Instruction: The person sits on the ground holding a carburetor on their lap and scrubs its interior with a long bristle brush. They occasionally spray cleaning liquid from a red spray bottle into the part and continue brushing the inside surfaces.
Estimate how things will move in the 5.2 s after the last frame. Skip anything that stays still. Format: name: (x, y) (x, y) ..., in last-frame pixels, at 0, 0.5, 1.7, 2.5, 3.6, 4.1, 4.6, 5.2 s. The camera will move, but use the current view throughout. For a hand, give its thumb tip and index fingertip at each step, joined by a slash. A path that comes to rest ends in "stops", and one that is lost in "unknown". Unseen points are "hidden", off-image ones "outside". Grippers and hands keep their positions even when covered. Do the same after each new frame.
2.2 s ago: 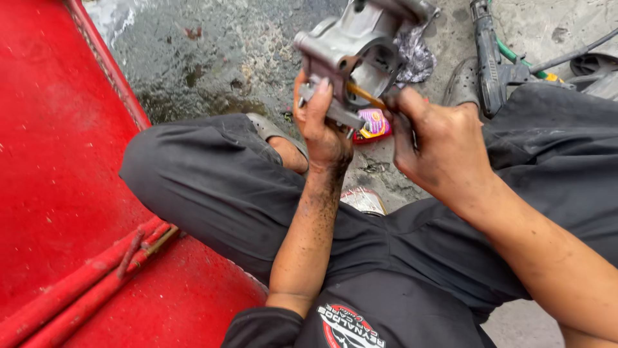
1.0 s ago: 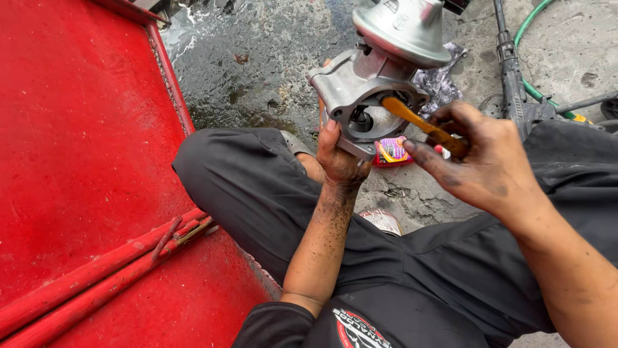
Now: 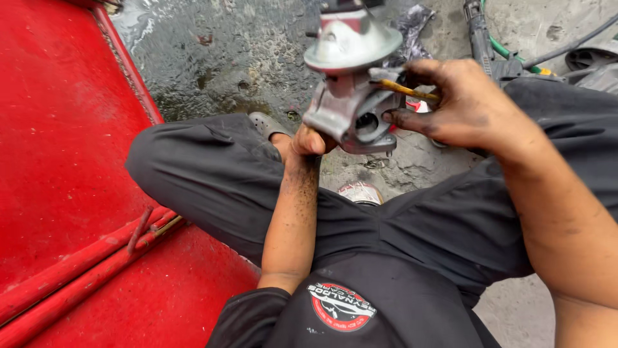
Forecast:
silver metal carburetor: (350, 85) (323, 67) (357, 68) (354, 72) (361, 72) (369, 72) stops
yellow long-handled bristle brush: (406, 91) (395, 98) (392, 82) (405, 69) (402, 73) (402, 85) (444, 79) (409, 88)
left hand: (323, 138)/(345, 57) (277, 96)/(323, 57) (314, 93)/(343, 76) (315, 89)/(344, 79) (323, 90)/(355, 78) (331, 93)/(360, 81) (321, 99)/(350, 85) (335, 107)/(358, 82)
right hand: (393, 123)/(392, 77) (435, 112)/(420, 84) (405, 77)/(416, 65) (406, 73)/(414, 64) (408, 72)/(417, 60) (428, 82)/(440, 72) (466, 93)/(474, 73) (417, 88)/(422, 76)

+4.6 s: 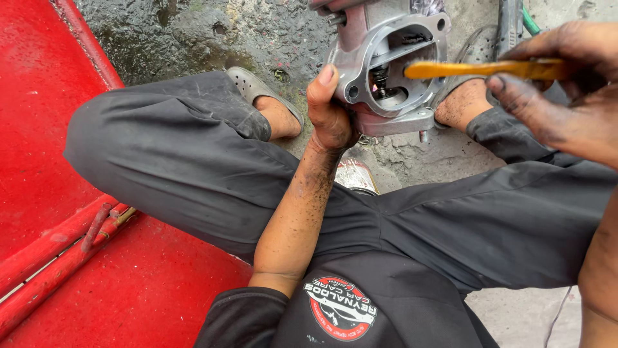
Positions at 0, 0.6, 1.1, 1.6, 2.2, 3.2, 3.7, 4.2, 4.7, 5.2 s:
silver metal carburetor: (384, 48) (387, 52) (394, 62) (383, 53) (387, 56) (377, 58) (377, 53) (375, 54) (381, 53) (383, 61)
yellow long-handled bristle brush: (483, 70) (452, 87) (462, 92) (440, 87) (445, 87) (456, 86) (444, 81) (479, 73) (448, 87) (444, 91)
left hand: (327, 75)/(364, 59) (345, 89)/(374, 55) (358, 98)/(384, 64) (329, 85)/(363, 60) (341, 90)/(371, 66) (333, 97)/(370, 73) (326, 94)/(366, 67) (321, 84)/(352, 56) (331, 84)/(352, 57) (333, 105)/(364, 54)
right hand: (507, 92)/(522, 67) (463, 89)/(471, 73) (463, 99)/(470, 85) (474, 105)/(484, 87) (472, 102)/(481, 87) (465, 99)/(474, 81) (465, 96)/(474, 76) (491, 82)/(499, 63) (464, 97)/(474, 83) (471, 101)/(477, 79)

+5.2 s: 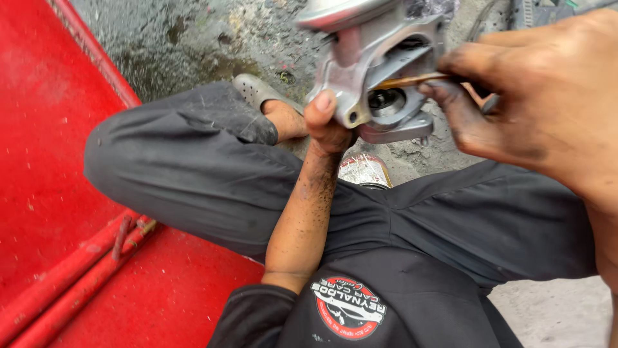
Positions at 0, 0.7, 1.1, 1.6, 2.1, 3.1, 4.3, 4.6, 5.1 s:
silver metal carburetor: (369, 53) (366, 60) (358, 52) (361, 52) (334, 43) (364, 53) (345, 48) (377, 51) (383, 45)
yellow long-handled bristle brush: (425, 78) (444, 83) (422, 84) (447, 76) (446, 71) (429, 97) (496, 59) (514, 56) (459, 89)
left hand: (322, 104)/(350, 49) (333, 109)/(358, 47) (319, 109)/(343, 48) (321, 99)/(344, 33) (302, 102)/(323, 30) (330, 119)/(338, 46) (293, 99)/(317, 38) (318, 93)/(350, 41) (332, 86)/(380, 33)
right hand: (455, 85)/(458, 61) (455, 92)/(459, 72) (452, 97)/(457, 75) (447, 82)/(448, 76) (478, 81)/(476, 66) (431, 101)/(447, 84) (518, 72)/(520, 43) (528, 57)/(534, 36) (490, 101)/(503, 71)

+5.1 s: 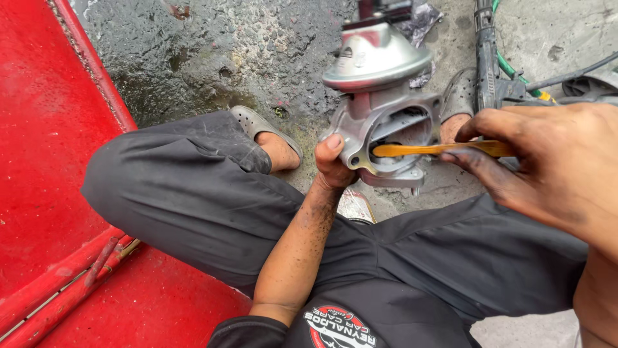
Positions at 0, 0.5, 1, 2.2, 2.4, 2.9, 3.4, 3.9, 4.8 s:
silver metal carburetor: (380, 104) (356, 94) (361, 100) (348, 118) (341, 113) (347, 122) (332, 107) (331, 96) (310, 77)
yellow long-handled bristle brush: (442, 149) (402, 143) (413, 150) (419, 168) (396, 161) (408, 158) (398, 155) (385, 148) (400, 138)
left hand: (334, 133)/(376, 93) (331, 140)/(341, 78) (339, 147)/(351, 79) (326, 171)/(323, 98) (316, 174)/(314, 100) (324, 183)/(325, 115) (315, 162)/(313, 98) (315, 148)/(311, 75) (255, 113)/(306, 72)
right hand: (467, 161)/(478, 139) (431, 158)/(413, 131) (443, 175)/(430, 153) (442, 179)/(428, 148) (436, 186)/(424, 149) (427, 188)/(429, 155) (422, 198)/(413, 147) (417, 204)/(405, 150) (424, 186)/(424, 142)

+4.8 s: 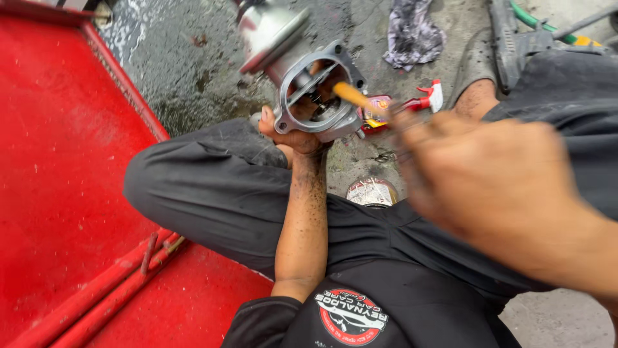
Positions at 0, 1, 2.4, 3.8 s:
silver metal carburetor: (299, 70) (357, 80) (352, 81) (369, 89)
yellow long-handled bristle brush: (372, 106) (374, 124) (385, 124) (415, 127)
left hand: (255, 111)/(295, 66) (297, 100)/(342, 76) (303, 104)/(345, 73) (310, 110)/(348, 85)
right hand: (402, 150)/(397, 107) (413, 142)/(394, 123) (426, 145)/(422, 129) (455, 132)/(441, 119)

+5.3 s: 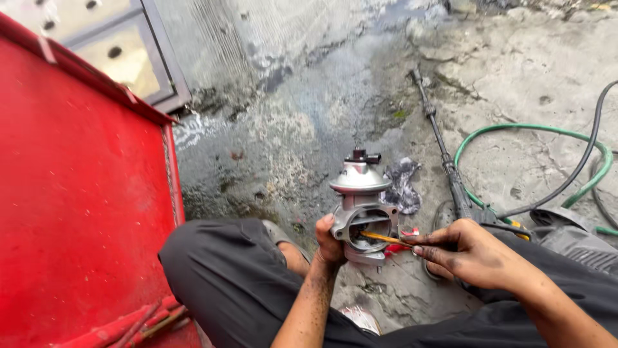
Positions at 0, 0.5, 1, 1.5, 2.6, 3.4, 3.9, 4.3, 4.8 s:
silver metal carburetor: (362, 206) (356, 206) (367, 207) (377, 222) (371, 221) (370, 225) (364, 219) (360, 215) (369, 224)
yellow long-handled bristle brush: (398, 241) (393, 247) (426, 247) (417, 257) (407, 259) (402, 258) (394, 256) (384, 247) (397, 247)
left hand: (329, 211)/(364, 202) (320, 212)/(349, 201) (328, 218)/(354, 208) (339, 239)/(373, 214) (333, 239)/(362, 216) (333, 244)/(358, 215) (331, 238)/(353, 210) (323, 229)/(344, 209) (332, 242)/(357, 217)
right hand: (420, 253)/(415, 256) (435, 283)/(418, 264) (460, 260)/(440, 244) (448, 263)/(430, 248) (440, 271)/(424, 249) (425, 268)/(411, 251) (423, 278)/(407, 259) (410, 267)/(390, 246) (440, 262)/(405, 243)

